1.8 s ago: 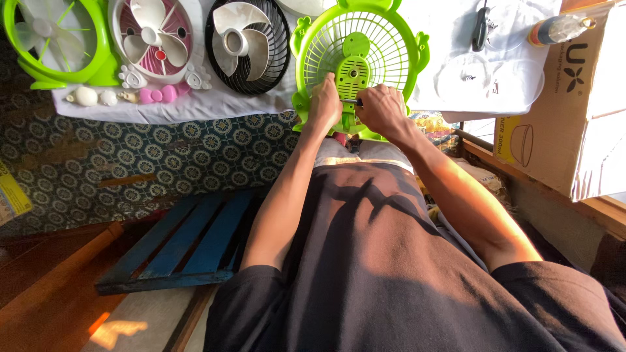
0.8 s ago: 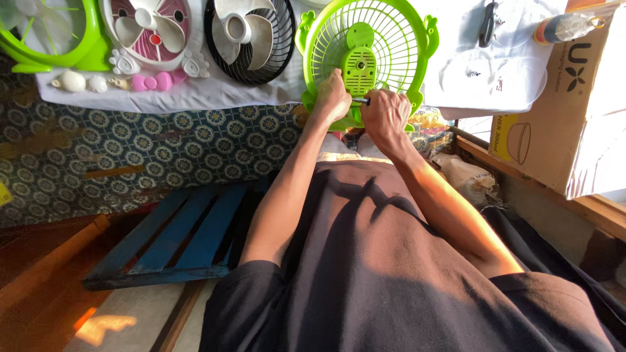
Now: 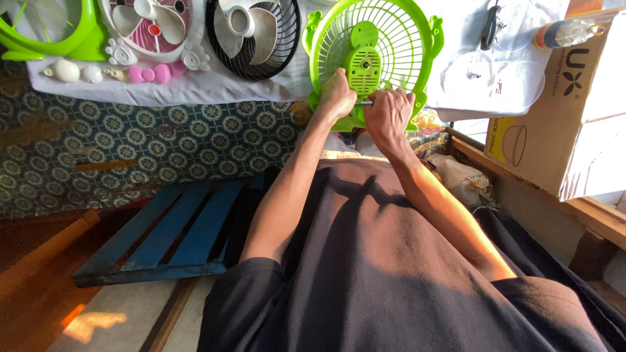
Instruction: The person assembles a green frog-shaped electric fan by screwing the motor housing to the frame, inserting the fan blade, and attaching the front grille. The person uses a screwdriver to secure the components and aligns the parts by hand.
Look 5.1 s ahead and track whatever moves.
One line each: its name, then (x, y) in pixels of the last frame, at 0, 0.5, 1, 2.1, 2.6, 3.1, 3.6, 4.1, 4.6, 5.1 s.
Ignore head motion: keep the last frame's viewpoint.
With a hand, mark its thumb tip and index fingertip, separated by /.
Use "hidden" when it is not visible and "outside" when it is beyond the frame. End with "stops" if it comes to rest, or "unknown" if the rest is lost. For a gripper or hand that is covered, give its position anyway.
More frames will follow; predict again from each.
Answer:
blue-handled screwdriver: (370, 103) (370, 103) (384, 92) hidden hidden hidden hidden hidden hidden hidden
left hand: (347, 92)/(346, 80) (346, 92)/(348, 81) (344, 90)/(344, 76) (323, 76)/(302, 59) (323, 78)/(307, 63) (324, 78)/(310, 63) (324, 79)/(309, 65) (322, 79)/(309, 65) (323, 80)/(308, 63) (323, 76)/(306, 60)
right hand: (370, 104)/(372, 99) (370, 102)/(372, 98) (395, 101)/(396, 86) (384, 102)/(386, 102) (378, 103)/(381, 107) (384, 97)/(377, 91) (386, 103)/(379, 95) (383, 104)/(374, 97) (384, 110)/(377, 104) (380, 109)/(376, 101)

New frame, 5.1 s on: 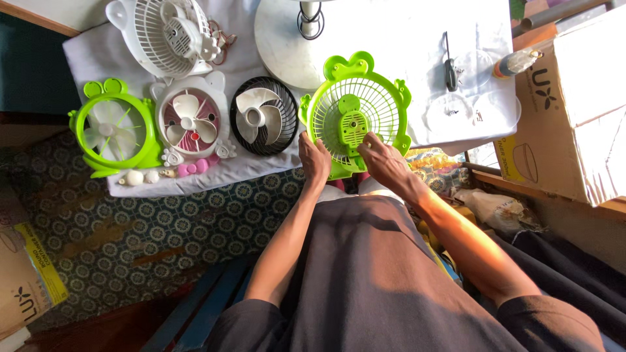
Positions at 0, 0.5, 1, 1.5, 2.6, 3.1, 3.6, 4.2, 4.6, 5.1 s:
right hand: (366, 154)/(361, 148) (366, 152)/(363, 153) (362, 156)/(362, 153) (364, 156)/(364, 153) (359, 160)/(369, 155) (364, 160)/(368, 153) (365, 162)/(366, 155) (365, 160)/(368, 151) (363, 157)/(369, 152) (363, 162)/(372, 156)

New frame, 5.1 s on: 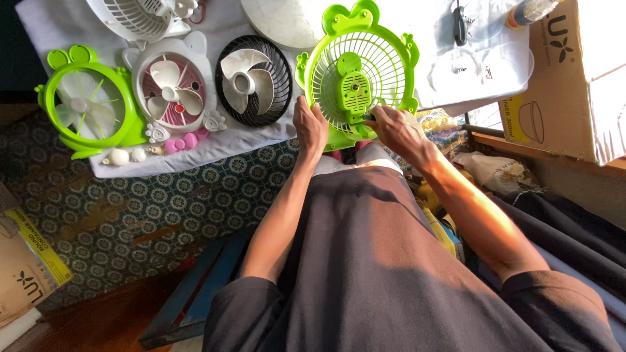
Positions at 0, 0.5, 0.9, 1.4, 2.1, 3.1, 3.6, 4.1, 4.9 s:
right hand: (365, 125)/(374, 117) (369, 124)/(367, 113) (364, 119)/(373, 115) (366, 123)/(376, 116) (363, 120)/(376, 116) (361, 121)/(370, 118) (356, 121)/(361, 114) stops

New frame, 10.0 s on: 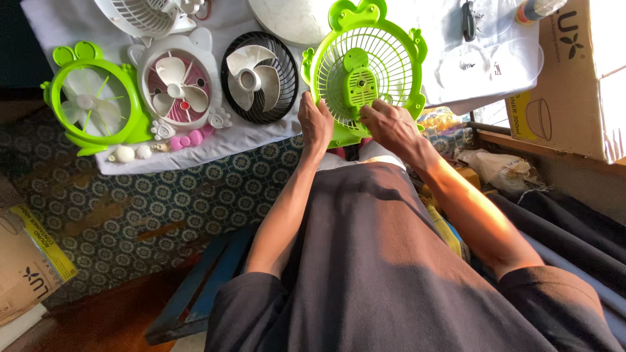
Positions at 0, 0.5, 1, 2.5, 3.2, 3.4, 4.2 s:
green frog-shaped fan rear frame with motor housing: (364, 78) (364, 79) (365, 78) (361, 77) (374, 70) stops
blue-handled screwdriver: hidden hidden hidden (389, 103) (410, 88) (425, 89) (441, 81)
left hand: (322, 101)/(316, 97) (321, 100)/(315, 97) (321, 101)/(314, 97) (325, 100)/(309, 88) (389, 80)/(389, 72) (429, 79)/(430, 71) (461, 85)/(456, 70)
right hand: (361, 121)/(363, 114) (359, 121)/(369, 115) (360, 117)/(367, 116) (390, 102)/(398, 102) (442, 94)/(433, 85) (455, 97)/(447, 89) (472, 84)/(476, 79)

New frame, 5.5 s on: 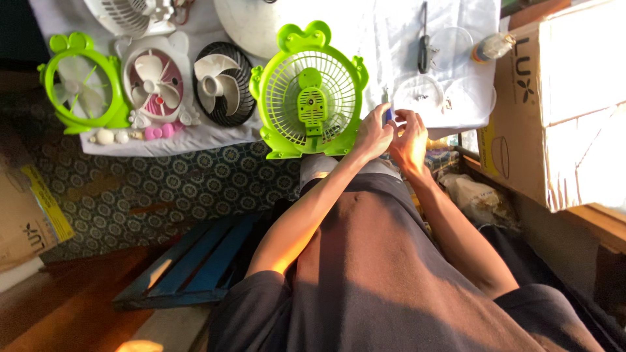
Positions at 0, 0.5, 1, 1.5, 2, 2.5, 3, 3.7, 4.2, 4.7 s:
left hand: (389, 123)/(387, 101) (344, 126)/(334, 99) (267, 137)/(247, 112) (185, 144)/(160, 120) (144, 149)/(116, 129) (134, 139)/(106, 122) (95, 131)/(64, 114) (48, 133)/(21, 114) (35, 114)/(14, 97) (40, 109)/(20, 95)
right hand: (390, 123)/(399, 113) (354, 127)/(358, 99) (283, 136)/(280, 104) (199, 145)/(191, 117) (156, 146)/(143, 118) (151, 138)/(134, 112) (110, 128)/(91, 105) (50, 126)/(41, 105) (44, 103)/(39, 86) (56, 101)/(55, 86)

